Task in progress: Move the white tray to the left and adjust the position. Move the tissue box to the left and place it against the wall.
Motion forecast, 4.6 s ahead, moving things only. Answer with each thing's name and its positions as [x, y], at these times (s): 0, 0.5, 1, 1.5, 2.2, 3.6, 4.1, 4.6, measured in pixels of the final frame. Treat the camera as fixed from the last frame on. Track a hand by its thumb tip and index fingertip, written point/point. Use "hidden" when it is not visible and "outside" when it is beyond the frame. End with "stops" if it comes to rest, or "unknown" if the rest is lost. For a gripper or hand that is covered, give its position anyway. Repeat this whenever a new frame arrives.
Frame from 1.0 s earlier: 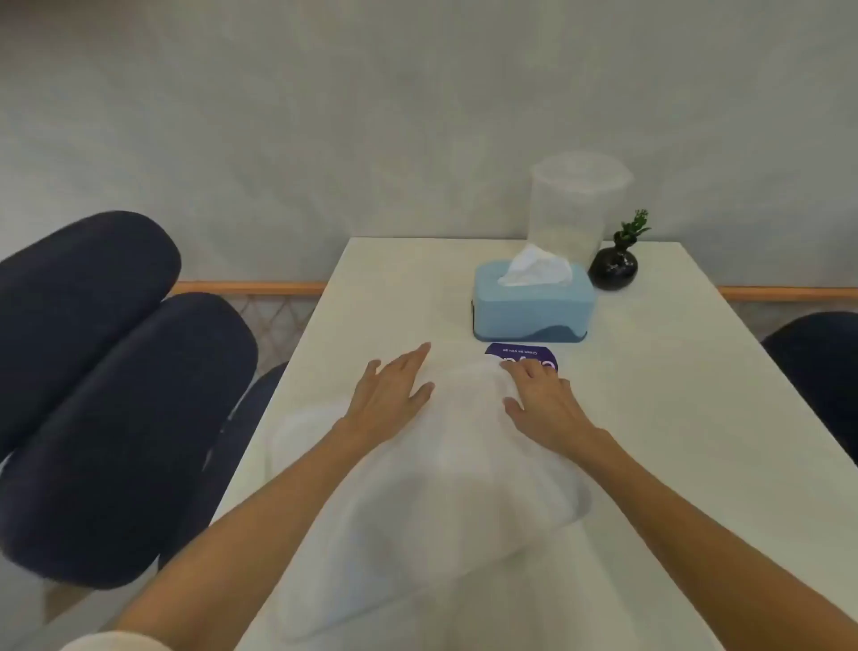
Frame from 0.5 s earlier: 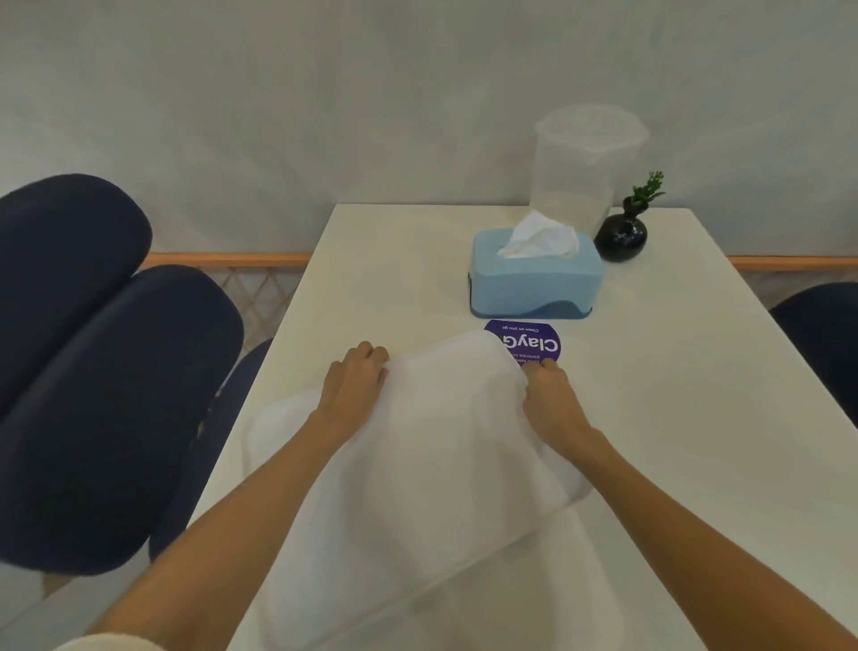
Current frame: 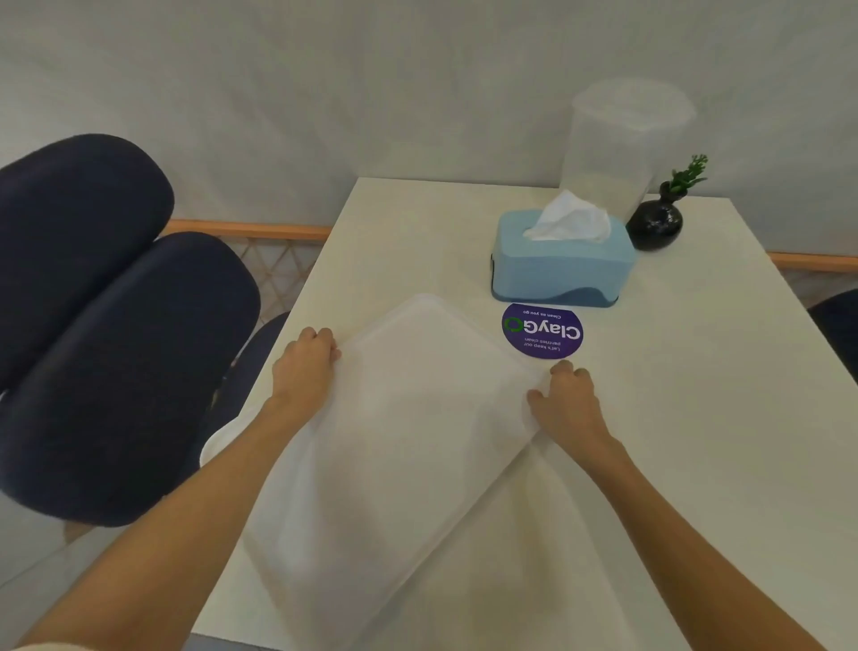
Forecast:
white plastic tray: [386, 454] [379, 431] [384, 383] [380, 381] [389, 366] stops
light blue tissue box: [562, 259] [562, 259] [562, 259] [562, 259] [562, 259] [423, 201] [407, 191] [406, 186]
left hand: [332, 346]/[325, 350] [288, 360]/[281, 366] [292, 332]/[290, 338] [292, 330]/[292, 336] [498, 227]/[480, 226] [376, 180]/[382, 188] [364, 170]/[370, 184] [362, 160]/[362, 169]
right hand: [536, 391]/[555, 375] [493, 390]/[492, 387] [480, 339]/[482, 339] [482, 333]/[489, 326] [625, 250]/[644, 246] [465, 185]/[469, 194] [440, 176]/[445, 187] [443, 169]/[460, 178]

